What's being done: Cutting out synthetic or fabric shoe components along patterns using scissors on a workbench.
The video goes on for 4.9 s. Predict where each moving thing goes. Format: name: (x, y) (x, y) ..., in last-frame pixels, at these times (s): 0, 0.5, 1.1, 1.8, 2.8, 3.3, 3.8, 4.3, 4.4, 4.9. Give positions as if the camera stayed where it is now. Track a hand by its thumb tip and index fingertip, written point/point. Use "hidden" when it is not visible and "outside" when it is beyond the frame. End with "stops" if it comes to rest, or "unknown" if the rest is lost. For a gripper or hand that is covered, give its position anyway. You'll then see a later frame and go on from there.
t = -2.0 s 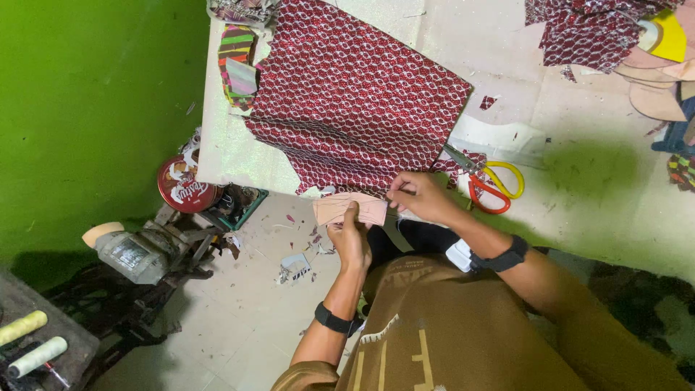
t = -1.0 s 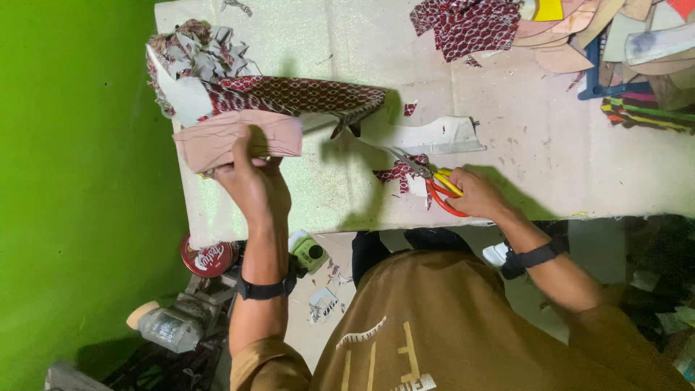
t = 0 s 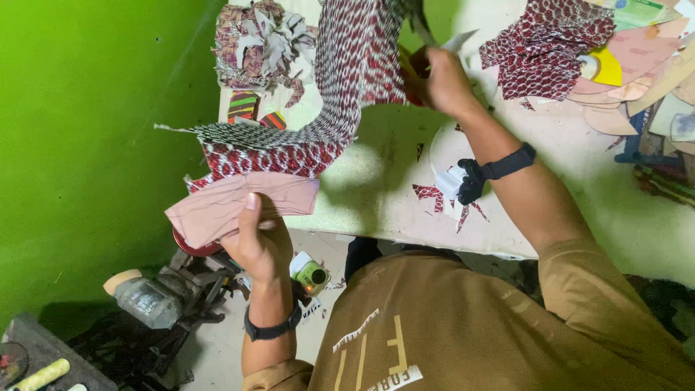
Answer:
red patterned fabric sheet: (342, 92) (382, 152) (359, 118) (382, 97) (367, 119) (375, 122) (375, 121) stops
pink curved pattern template: (243, 204) (335, 234) (327, 229) (326, 194) (331, 219) (338, 226) (339, 225) stops
red and yellow handled scissors: (406, 67) hidden hidden (457, 165) (409, 212) (399, 210) (392, 203) (389, 200) (389, 201) (396, 201)
left hand: (251, 201)/(242, 190) (337, 233)/(334, 221) (329, 230)/(323, 220) (327, 190)/(326, 181) (333, 215)/(341, 213) (339, 224)/(344, 219) (340, 223)/(346, 218) (343, 224)/(349, 218) stops
right hand: (403, 75)/(415, 68) (441, 178)/(443, 171) (410, 129)/(404, 128) (454, 170)/(450, 168) (431, 221)/(408, 223) (423, 212)/(399, 217) (416, 206)/(401, 220) (401, 201)/(405, 217) (399, 207)/(405, 218) (410, 203)/(412, 214)

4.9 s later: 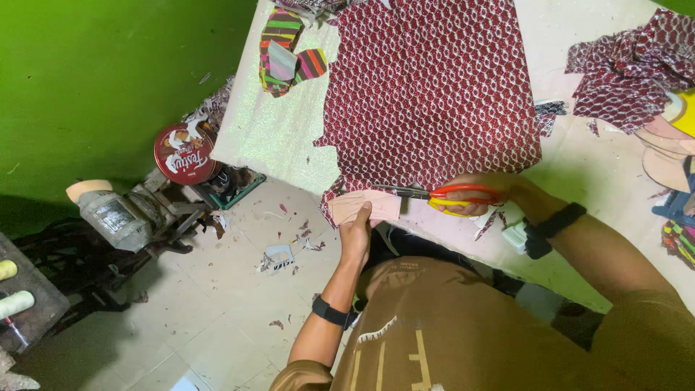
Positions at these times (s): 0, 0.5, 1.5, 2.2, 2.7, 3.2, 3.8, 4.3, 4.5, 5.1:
red patterned fabric sheet: (431, 96) (433, 95) (435, 94) (436, 93) (435, 92) (436, 93) (440, 78) stops
pink curved pattern template: (365, 205) (366, 206) (366, 204) (374, 207) (375, 208) (379, 209) (391, 214) (398, 178) (427, 162) (481, 196)
red and yellow handled scissors: (435, 195) (435, 194) (424, 189) (414, 189) (410, 190) (407, 188) (406, 186) (449, 161) (478, 162) (522, 226)
small red patterned fabric piece: hidden hidden hidden hidden hidden hidden hidden (356, 171) (399, 144) (443, 157)
left hand: (367, 205)/(372, 199) (368, 205)/(370, 197) (368, 203)/(370, 195) (377, 207)/(379, 198) (378, 208)/(381, 199) (383, 210)/(384, 199) (394, 214)/(395, 205) (406, 182)/(408, 176) (439, 168)/(439, 160) (460, 170)/(462, 164)
right hand: (449, 202)/(445, 212) (454, 198)/(448, 213) (438, 196)/(431, 206) (423, 188)/(422, 200) (426, 200)/(417, 203) (417, 199)/(416, 203) (411, 184)/(421, 196) (434, 202)/(436, 169) (452, 184)/(468, 158) (491, 237)/(516, 221)

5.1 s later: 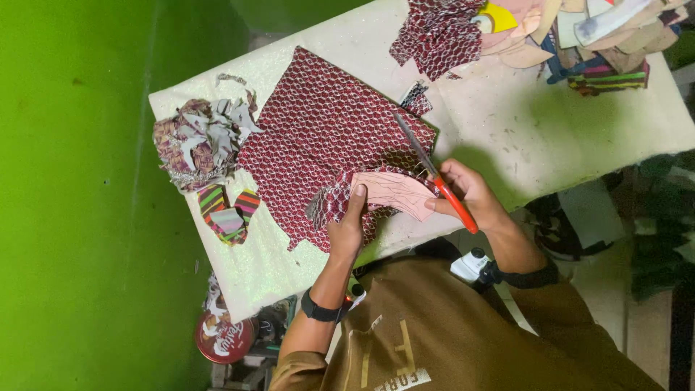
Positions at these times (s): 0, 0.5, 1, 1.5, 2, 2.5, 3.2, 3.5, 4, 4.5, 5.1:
pink curved pattern template: (393, 190) (381, 189) (378, 185) (381, 185) (382, 187) (367, 196) (348, 203) (351, 200) (361, 201) (358, 204) (353, 185)
red and yellow handled scissors: (438, 180) (446, 170) (443, 162) (448, 159) (449, 153) (422, 197) (431, 171) (432, 170) (407, 176) (411, 177) (407, 154)
small red patterned fabric piece: (345, 192) (337, 184) (329, 188) (332, 191) (332, 197) (320, 204) (361, 194) (366, 189) (320, 198) (337, 189) (335, 204)
left hand: (360, 190)/(364, 183) (339, 190)/(354, 181) (338, 190)/(355, 179) (341, 193)/(360, 181) (346, 200)/(354, 183) (330, 206)/(340, 189) (310, 203)/(313, 179) (313, 208)/(321, 188) (323, 208)/(329, 189) (336, 214)/(338, 205) (355, 189)/(362, 178)
right hand: (429, 206)/(431, 181) (431, 206)/(428, 172) (426, 199)/(425, 167) (433, 193)/(436, 164) (440, 180)/(441, 158) (435, 208)/(436, 191) (427, 199)/(444, 183) (431, 194)/(438, 176) (404, 210)/(413, 179) (403, 206)/(423, 181) (395, 189)/(412, 170)

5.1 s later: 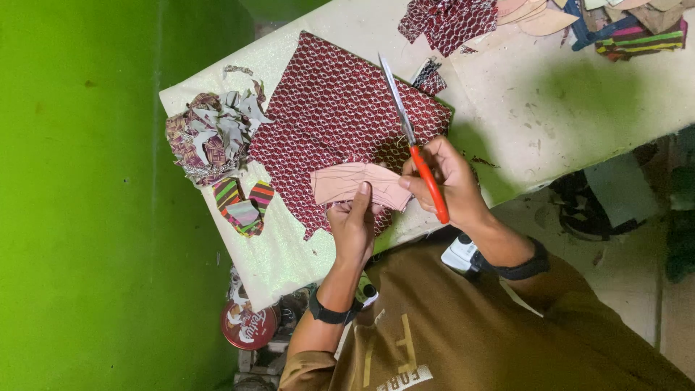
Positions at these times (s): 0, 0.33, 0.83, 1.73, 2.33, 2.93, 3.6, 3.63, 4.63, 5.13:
pink curved pattern template: (361, 182) (362, 178) (358, 177) (369, 180) (380, 241) (390, 260) (398, 233) (398, 231) (459, 222) (463, 230)
red and yellow handled scissors: (415, 150) (417, 141) (411, 149) (412, 160) (436, 155) (429, 153) (473, 136) (477, 138) (546, 229) (543, 216)
small red patterned fabric piece: (342, 202) (341, 199) (338, 197) (328, 174) (381, 196) (405, 199) (421, 170) (423, 169) (476, 192) (481, 196)
left hand: (363, 186)/(370, 175) (363, 183)/(374, 180) (358, 180)/(366, 172) (342, 174)/(353, 189) (390, 214)/(393, 204) (408, 232)/(413, 218) (417, 209)/(419, 202) (417, 208)/(419, 200) (475, 207)/(473, 196) (482, 214)/(478, 207)
right hand: (403, 187)/(421, 166) (406, 175)/(417, 156) (403, 186)/(416, 162) (408, 192)/(420, 178) (442, 176)/(437, 147) (416, 192)/(426, 154) (464, 161)/(476, 136) (470, 160)/(480, 136) (580, 244)/(530, 240) (553, 201)/(530, 233)

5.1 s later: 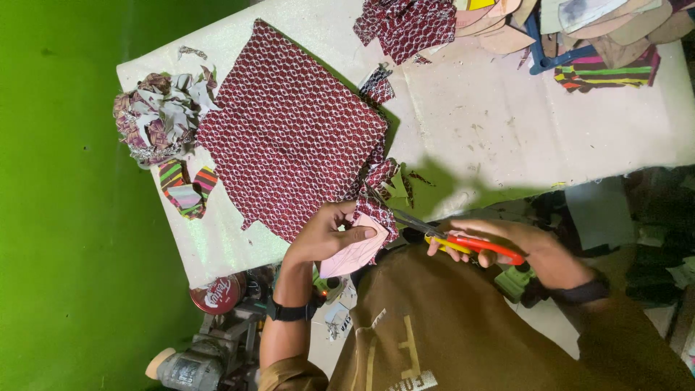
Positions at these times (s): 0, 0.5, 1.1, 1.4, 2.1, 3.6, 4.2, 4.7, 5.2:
red and yellow handled scissors: (445, 238) (436, 237) (427, 235) (428, 235) (428, 232) (422, 233) (419, 230) stops
small red patterned fabric piece: (378, 215) (384, 217) (375, 216) (375, 220) (373, 221) (378, 229) stops
left hand: (373, 234)/(375, 225) (382, 234)/(384, 224) (372, 232)/(360, 236) (369, 233)/(359, 236) (365, 233)/(356, 233) (370, 244)/(368, 240) (370, 246)/(375, 238) stops
right hand: (452, 226)/(436, 252) (447, 230)/(433, 243) (458, 238)/(430, 244) (465, 236)/(442, 237) (444, 249)/(433, 243) (429, 226)/(424, 241) (428, 226)/(429, 238) (474, 237)/(433, 221) (432, 215)/(424, 244)

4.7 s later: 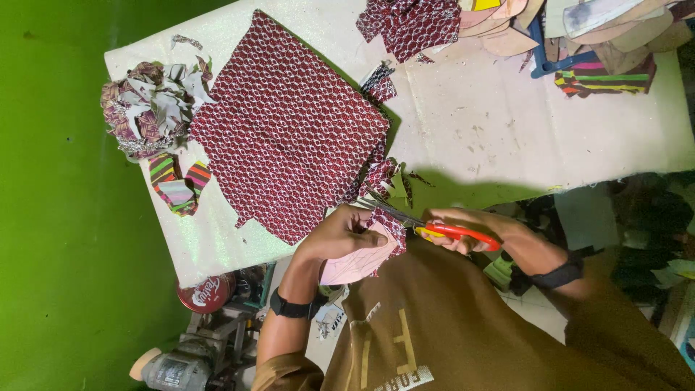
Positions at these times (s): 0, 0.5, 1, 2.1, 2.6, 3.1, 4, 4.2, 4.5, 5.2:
pink curved pattern template: (361, 256) (362, 256) (366, 252) (318, 183) (300, 176) (307, 173) stops
red and yellow handled scissors: (427, 227) (423, 224) (430, 206) (409, 158) (343, 160) (369, 150) (378, 157) (383, 160) (380, 149) (372, 148)
small red patterned fabric piece: (392, 226) (392, 226) (395, 222) (284, 185) (260, 178) (275, 165) (258, 169) (263, 167) stops
left hand: (383, 242)/(388, 234) (380, 242)/(387, 232) (385, 236)/(372, 237) (285, 177)/(291, 187) (264, 178)/(274, 177) (272, 192)/(262, 166) (232, 186)/(261, 176) (238, 186)/(262, 181) (244, 184)/(273, 174) (245, 181)/(286, 167)
right hand: (483, 233)/(440, 218) (438, 212)/(430, 241) (442, 201)/(428, 223) (412, 174)/(422, 155) (339, 183)/(347, 157) (351, 173)/(376, 140) (358, 181)/(383, 140) (362, 183)/(385, 140) (362, 179)/(380, 135) (352, 173)/(373, 136)

